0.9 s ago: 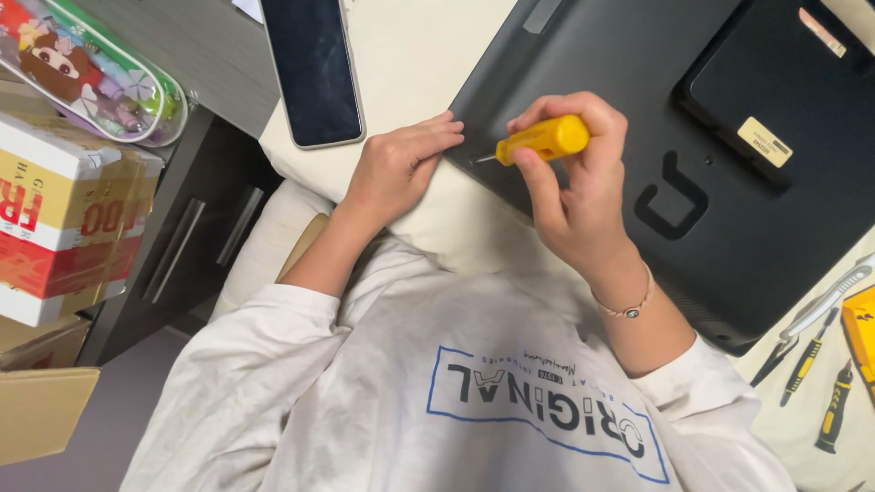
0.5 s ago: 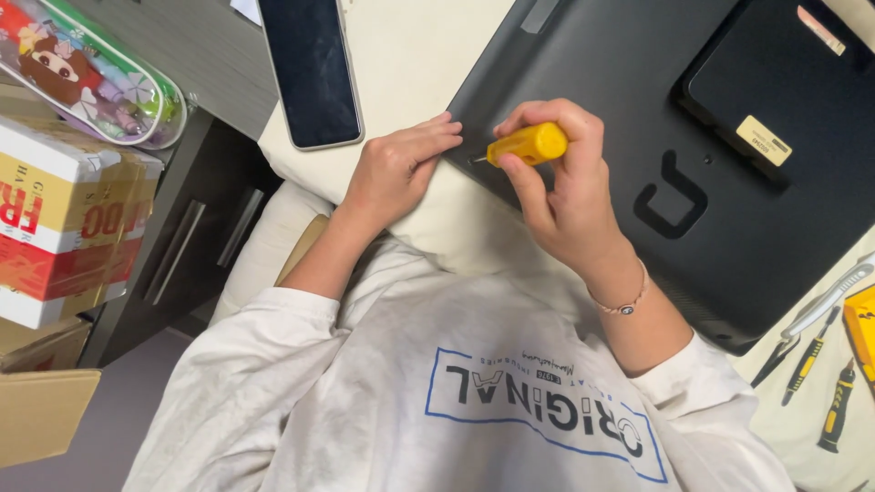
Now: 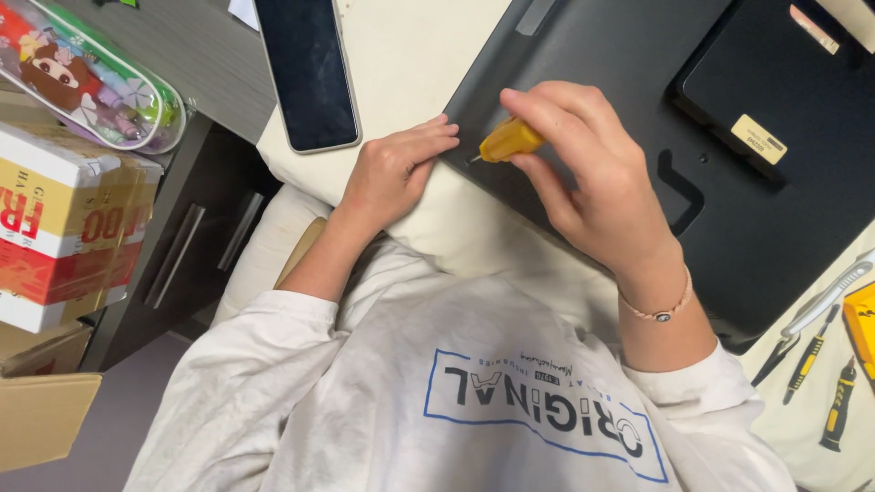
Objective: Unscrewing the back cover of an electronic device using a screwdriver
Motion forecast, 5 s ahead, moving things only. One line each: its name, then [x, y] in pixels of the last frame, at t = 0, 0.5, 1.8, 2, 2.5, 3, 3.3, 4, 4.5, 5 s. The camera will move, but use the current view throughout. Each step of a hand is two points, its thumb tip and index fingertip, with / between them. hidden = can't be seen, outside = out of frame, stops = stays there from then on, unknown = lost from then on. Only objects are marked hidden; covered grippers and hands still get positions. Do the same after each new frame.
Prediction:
yellow-handled screwdriver: [509, 141] [508, 148] [502, 146] [496, 158] [508, 169] [502, 138] [496, 141] [513, 129] [525, 134] [511, 136]
left hand: [429, 152]/[457, 143] [429, 151]/[458, 142] [488, 158]/[505, 139] [471, 149]/[490, 145] [491, 170]/[497, 150] [485, 158]/[493, 144] [475, 158]/[495, 144] [458, 141]/[471, 122] [433, 127]/[445, 108] [431, 130]/[443, 112]
right hand: [522, 147]/[508, 100] [535, 148]/[503, 113] [497, 146]/[488, 87] [506, 180]/[487, 128] [466, 164]/[483, 135] [485, 145]/[507, 123] [481, 159]/[480, 107] [486, 151]/[514, 99] [493, 155]/[523, 116] [483, 158]/[509, 120]

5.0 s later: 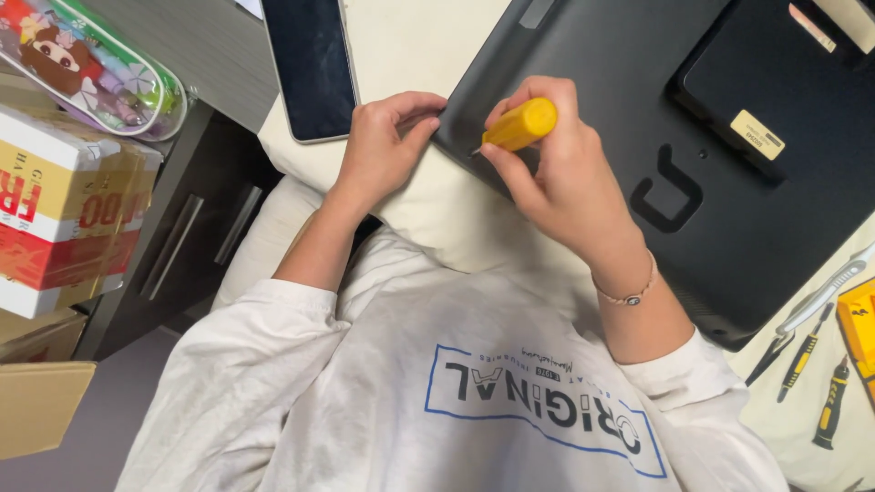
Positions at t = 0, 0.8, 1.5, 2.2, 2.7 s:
left hand: [435, 123]/[446, 105] [433, 119]/[439, 102] [473, 148]/[501, 143] [501, 151]/[503, 136] [489, 146]/[493, 139]
right hand: [488, 148]/[515, 110] [493, 139]/[526, 100] [511, 136]/[495, 103] [489, 120]/[489, 87] [476, 138]/[504, 71]

